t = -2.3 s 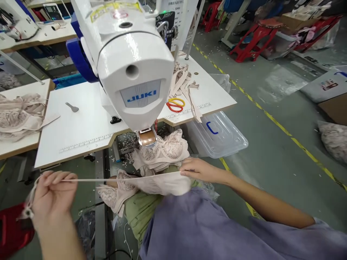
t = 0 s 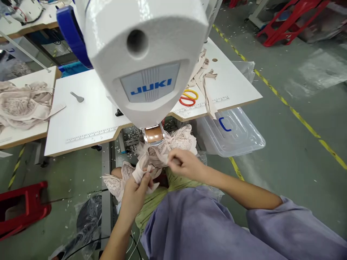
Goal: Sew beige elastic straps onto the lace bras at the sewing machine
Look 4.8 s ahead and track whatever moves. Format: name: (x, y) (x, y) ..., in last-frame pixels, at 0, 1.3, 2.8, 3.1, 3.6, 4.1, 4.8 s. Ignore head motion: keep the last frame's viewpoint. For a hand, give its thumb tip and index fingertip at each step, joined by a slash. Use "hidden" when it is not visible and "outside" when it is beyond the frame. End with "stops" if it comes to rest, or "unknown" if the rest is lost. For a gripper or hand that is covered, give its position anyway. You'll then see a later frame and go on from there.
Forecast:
beige lace bra: (151, 160) (153, 166) (161, 157) (160, 155) (156, 153) (149, 138) (150, 138)
left hand: (152, 172)/(153, 176) (162, 171)/(161, 170) (169, 161)/(168, 166) (171, 156)/(168, 162) (132, 165)/(140, 144) (160, 164)/(152, 140) (158, 150)/(159, 133)
right hand: (170, 163)/(170, 164) (169, 169)/(169, 172) (177, 160)/(175, 162) (174, 159)/(171, 161) (170, 147)/(166, 148) (165, 130)/(169, 131) (166, 125)/(162, 128)

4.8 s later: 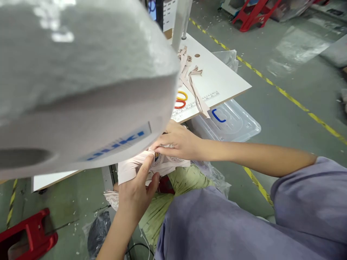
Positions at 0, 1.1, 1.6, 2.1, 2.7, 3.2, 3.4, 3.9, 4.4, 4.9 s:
beige lace bra: (142, 165) (144, 165) (182, 156) (169, 155) (152, 159) (149, 161) (166, 175) (173, 182) (165, 182) (167, 174)
left hand: (154, 174)/(151, 155) (155, 172)/(151, 155) (156, 165)/(145, 148) (159, 164)/(145, 148) (160, 164)/(148, 146) (164, 170)/(136, 156) (194, 190)/(172, 169) (175, 187)/(174, 190) (162, 186)/(167, 193) (159, 179)/(159, 189)
right hand: (157, 148)/(154, 151) (154, 134)/(146, 125) unknown

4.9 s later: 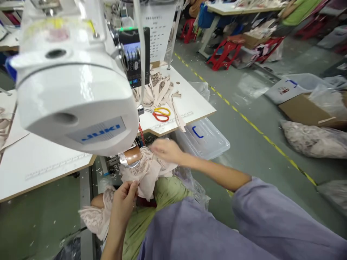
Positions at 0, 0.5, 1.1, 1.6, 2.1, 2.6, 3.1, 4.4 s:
beige lace bra: (146, 176) (140, 180) (133, 191) (128, 191) (123, 188) (123, 188) (124, 186) (138, 206)
red and yellow scissors: (160, 114) (161, 119) (158, 188) (165, 186) (152, 188) (150, 189) (167, 141) (158, 109)
left hand: (139, 179)/(138, 191) (132, 180)/(133, 189) (128, 184)/(132, 192) (124, 189)/(125, 199) (122, 184)/(126, 191) (122, 184)/(125, 192) (118, 183)/(124, 188) outside/(110, 208)
right hand: (151, 149)/(148, 148) (160, 118)/(162, 115) (160, 196)/(155, 185) (164, 191)/(159, 182) (154, 198)/(147, 185) (148, 194)/(144, 185) (160, 146)/(160, 141) (148, 194)/(147, 201)

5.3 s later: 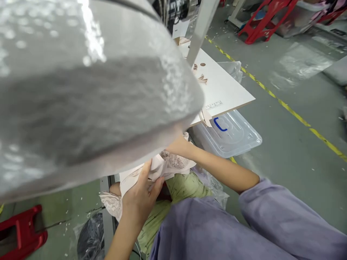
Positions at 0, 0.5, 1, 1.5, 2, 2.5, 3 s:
beige lace bra: (149, 171) (151, 170) (153, 168) (152, 170) (158, 165) (161, 167) (222, 198)
left hand: (157, 178)/(148, 160) (155, 178)/(145, 159) (155, 177)/(145, 159) (152, 179)/(142, 161) (158, 176)/(148, 159) (163, 179)/(130, 160) (226, 243)/(194, 199)

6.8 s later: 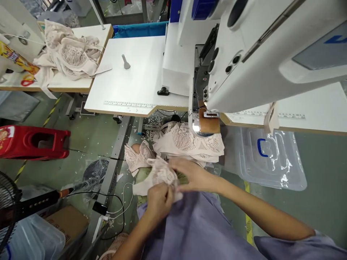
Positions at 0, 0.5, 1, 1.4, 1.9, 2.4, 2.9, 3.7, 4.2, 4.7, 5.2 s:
beige lace bra: (160, 178) outside outside outside (314, 119) outside hidden (277, 180) (261, 190) (306, 195) (264, 186)
beige elastic strap: hidden outside outside outside (289, 95) (292, 93) outside (242, 150) (253, 151) (267, 152) (289, 154)
left hand: (167, 185)/(164, 196) (257, 163)/(240, 165) (274, 156)/(259, 162) (238, 126)/(240, 117) (224, 127)/(218, 116) (251, 124)/(247, 124) (249, 146)/(233, 136) (217, 148)/(211, 148) (201, 172)/(197, 171) (185, 154)/(176, 154) (207, 162)/(204, 168)
right hand: (180, 185)/(178, 169) (337, 209)/(316, 196) outside (343, 83)/(309, 97) (247, 98)/(251, 104) (259, 89)/(259, 93) (278, 149)/(272, 150) (233, 157)/(225, 155) (223, 170)/(224, 162) (257, 175)/(242, 173) (232, 172)/(226, 163)

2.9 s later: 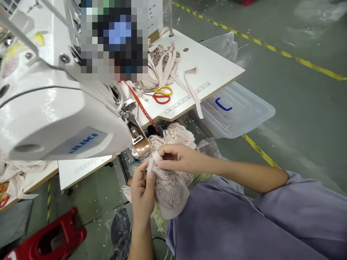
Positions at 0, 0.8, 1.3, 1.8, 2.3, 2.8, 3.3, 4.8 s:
beige lace bra: (171, 188) (168, 189) (174, 197) (178, 196) (167, 200) (170, 199) (172, 196) hidden
beige elastic strap: (157, 156) (173, 157) (171, 160) (168, 164) (164, 169) (157, 178) (153, 175) (175, 148)
left hand: (152, 171)/(150, 162) (148, 177)/(149, 175) (151, 203)/(151, 202) (138, 192)/(137, 194) (155, 188)/(159, 191) (158, 186)/(162, 192) (153, 180)/(160, 187) unknown
right hand: (161, 167)/(163, 167) (184, 157)/(180, 157) (190, 168)/(187, 160) (195, 168)/(193, 168) (172, 184)/(170, 175) (163, 187)/(165, 190) (159, 180)/(161, 182) (194, 146)/(187, 147)

